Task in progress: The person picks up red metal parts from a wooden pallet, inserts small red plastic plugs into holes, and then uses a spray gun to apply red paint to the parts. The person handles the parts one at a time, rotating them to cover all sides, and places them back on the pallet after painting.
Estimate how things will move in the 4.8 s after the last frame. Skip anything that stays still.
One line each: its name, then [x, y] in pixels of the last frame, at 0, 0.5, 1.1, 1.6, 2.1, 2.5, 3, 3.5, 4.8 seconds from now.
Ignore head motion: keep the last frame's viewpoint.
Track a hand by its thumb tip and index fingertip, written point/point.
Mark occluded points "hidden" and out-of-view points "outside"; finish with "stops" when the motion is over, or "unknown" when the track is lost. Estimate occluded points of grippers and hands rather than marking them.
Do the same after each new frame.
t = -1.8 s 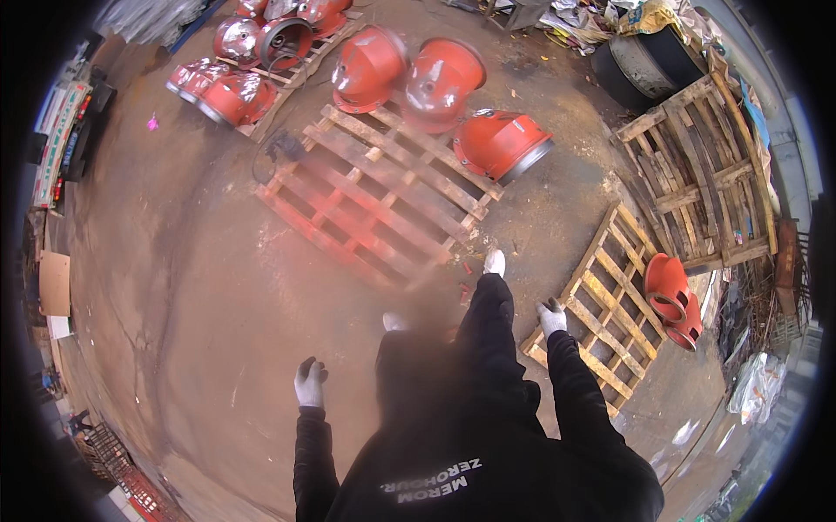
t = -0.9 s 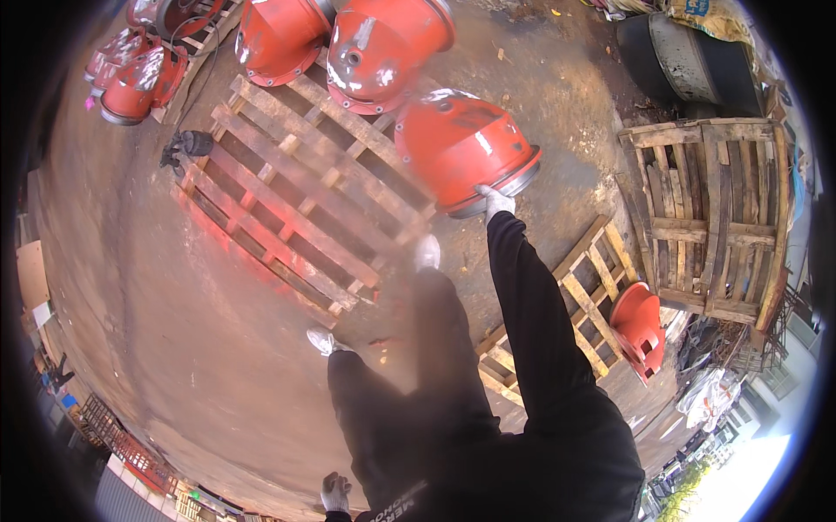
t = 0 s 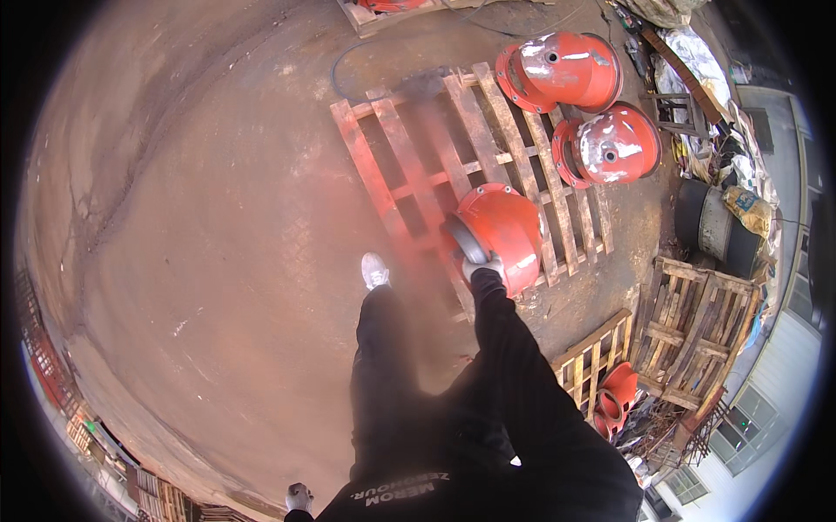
large red metal elbow housing: [496, 239] [416, 234] [420, 235] [420, 235] [420, 236] [408, 232] [419, 248] [420, 256] [408, 229]
small red plastic plug: hidden [454, 357] [454, 357] [454, 357] [454, 357] [448, 356] [461, 317] hidden hidden
left hand: [304, 483]/[303, 482] [255, 463]/[255, 460] [159, 266]/[162, 262] [304, 205]/[308, 190] [388, 220]/[374, 193] [372, 199]/[361, 175] [402, 217]/[392, 191] [415, 230]/[408, 208] [378, 188]/[375, 161]
right hand: [490, 247]/[480, 242] [392, 228]/[379, 221] [379, 366]/[378, 370] [383, 398]/[388, 402] [441, 369]/[450, 363] [447, 360]/[447, 356] [457, 323]/[463, 318] [408, 256]/[414, 250] [461, 352]/[458, 359]

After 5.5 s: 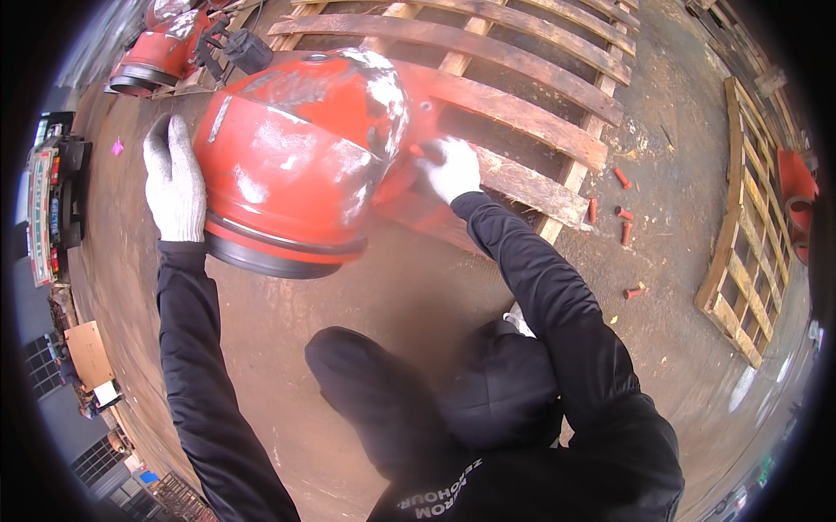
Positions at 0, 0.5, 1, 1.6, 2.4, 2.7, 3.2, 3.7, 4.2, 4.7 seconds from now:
large red metal elbow housing: [303, 159] [300, 160] [299, 160] [298, 161] [296, 163] [292, 164] [297, 170] [301, 170] [293, 171] [294, 174]
small red plastic plug: [634, 292] [634, 292] [639, 271] [580, 160] [429, 103] [421, 102] stops
small red plastic plug: [626, 234] [626, 234] [626, 234] [626, 234] [626, 234] [628, 209] [635, 187] [392, 71] [382, 73] [393, 65]
right hand: [419, 161]/[427, 148] [417, 169]/[421, 152] [627, 255]/[639, 264] [572, 171]/[580, 162] [433, 115]/[445, 88] [617, 195]/[634, 195] [625, 184]/[633, 185] [393, 74]/[389, 72] [388, 79]/[386, 77] [602, 107]/[608, 104]

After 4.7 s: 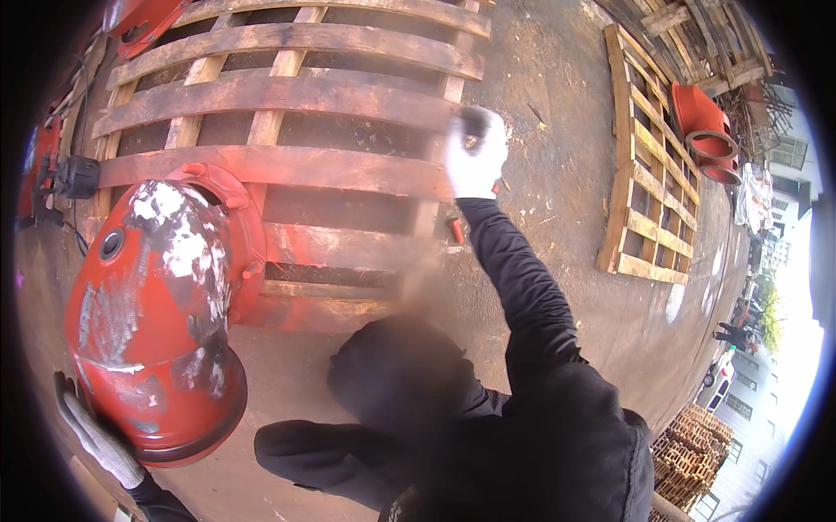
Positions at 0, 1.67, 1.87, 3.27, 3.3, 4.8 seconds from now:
small red plastic plug: hidden [467, 309] [304, 483] [145, 191] [152, 190] [211, 192]
small red plastic plug: hidden [466, 313] [289, 504] hidden hidden hidden
small red plastic plug: [456, 231] [465, 323] [308, 478] [38, 316] [41, 315] hidden
left hand: [66, 399]/[60, 375] [127, 472]/[101, 439] outside/[203, 495] unknown
right hand: [446, 127]/[453, 121] [444, 342]/[450, 308] outside/[264, 494] [127, 199]/[136, 193] [135, 196]/[143, 191] [180, 205]/[193, 207]

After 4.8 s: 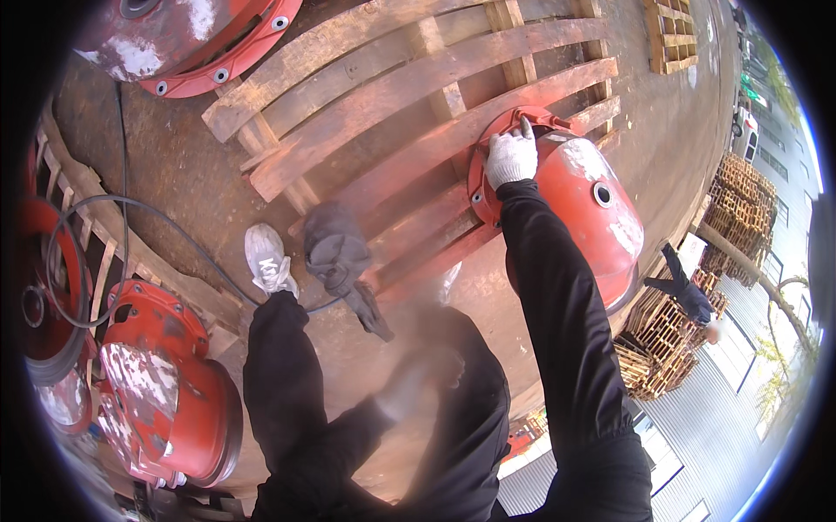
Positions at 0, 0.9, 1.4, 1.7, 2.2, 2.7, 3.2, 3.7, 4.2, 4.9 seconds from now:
small red plastic plug: hidden hidden [468, 228] [481, 201] [483, 207] [486, 203] [486, 203] [486, 203] [486, 203] hidden
left hand: [434, 348]/[455, 357] [416, 319]/[428, 328] [399, 321]/[411, 325] [392, 325]/[408, 330] [387, 323]/[399, 322] [426, 323]/[412, 305] [421, 333]/[415, 321] [430, 338]/[421, 317] [427, 337]/[428, 328] [370, 445]/[375, 434]
right hand: [486, 152]/[501, 145] [417, 361]/[426, 343] [458, 228]/[467, 222] [479, 199]/[484, 193] [463, 208]/[476, 208] [411, 328]/[413, 308] [493, 225]/[490, 229] [497, 218]/[501, 219] [482, 224]/[494, 227] [323, 309]/[319, 274]

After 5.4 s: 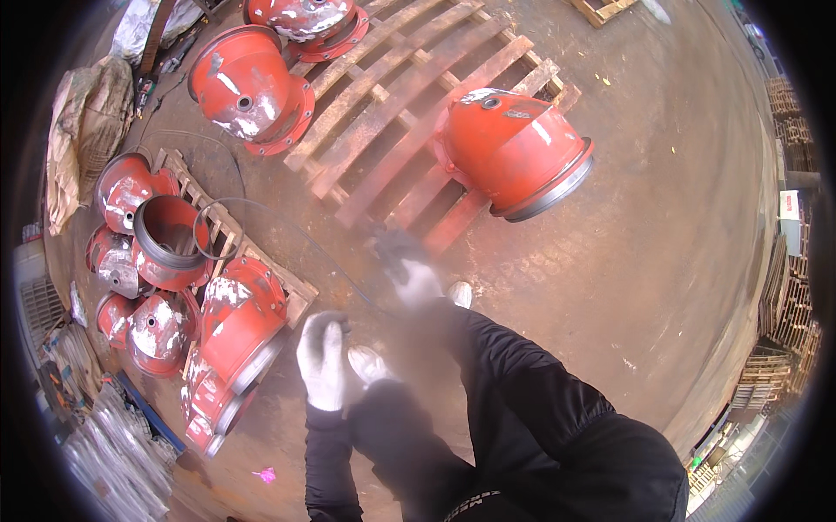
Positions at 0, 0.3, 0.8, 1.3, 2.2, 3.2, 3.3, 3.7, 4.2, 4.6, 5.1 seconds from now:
dark paint spray gun: [398, 254] [453, 276] [566, 337] [597, 259] [561, 211] [558, 216] [560, 213] [553, 221] [557, 219] [564, 222] [588, 216]
blue-grey air hose: [327, 258] [366, 365] [418, 383] [451, 396] [493, 334] [488, 326] [488, 327] [487, 335] [476, 336] [479, 335] [508, 345]
left hand: [336, 333]/[340, 328] [439, 365]/[421, 340] [472, 407]/[459, 396] [506, 397]/[488, 402] [522, 336]/[507, 345] [520, 328]/[504, 337] [519, 328]/[504, 338] [527, 330]/[511, 342] [514, 329]/[502, 343] [514, 324]/[503, 339] [536, 325]/[530, 344]
right hand: [391, 276]/[394, 271] [446, 290]/[464, 275] [572, 326]/[566, 325] [598, 254]/[591, 253] [561, 208]/[560, 201] [561, 211]/[558, 205] [560, 210]/[556, 204] [555, 216]/[549, 213] [558, 217]/[553, 208] [565, 221]/[555, 210] [591, 215]/[577, 210]

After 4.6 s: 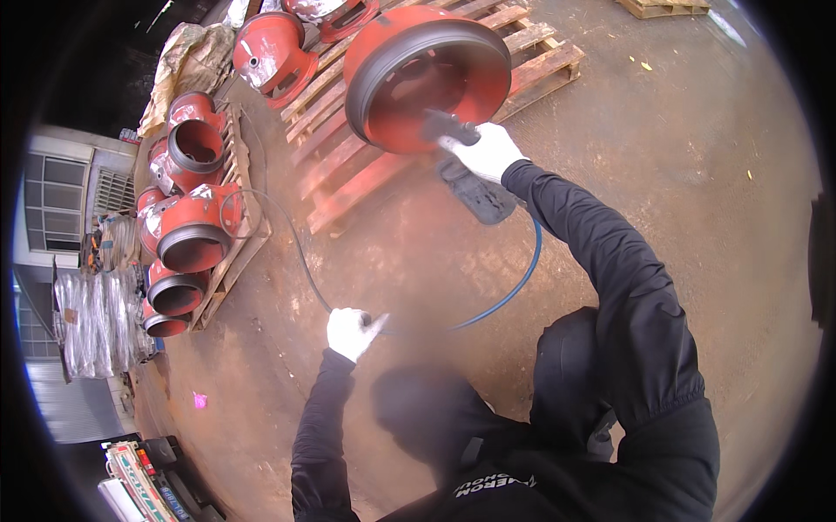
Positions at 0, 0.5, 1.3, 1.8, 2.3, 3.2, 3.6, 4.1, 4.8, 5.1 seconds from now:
dark paint spray gun: [464, 157] [481, 131] [470, 117] [476, 128] [474, 135] [453, 140] [447, 139] [442, 139] [452, 108] [468, 99]
blue-grey air hose: [368, 326] [410, 348] [401, 373] [389, 376] [379, 383] [418, 373] [429, 362] [431, 373] [438, 360] [440, 358]
left hand: [387, 316]/[366, 329] [412, 330]/[389, 351] [398, 355]/[380, 377] [388, 356]/[372, 380] [377, 362]/[365, 385] [416, 355]/[404, 376] [426, 346]/[415, 365] [422, 357]/[413, 375] [427, 346]/[419, 364] [430, 344]/[422, 362]
right hand: [444, 141]/[450, 137] [476, 120]/[460, 120] [471, 117]/[465, 129] [474, 120]/[464, 130] [475, 126]/[462, 129] [435, 126]/[445, 127] [431, 125]/[443, 126] [430, 125]/[439, 128] [436, 85]/[447, 81] [455, 85]/[469, 82]

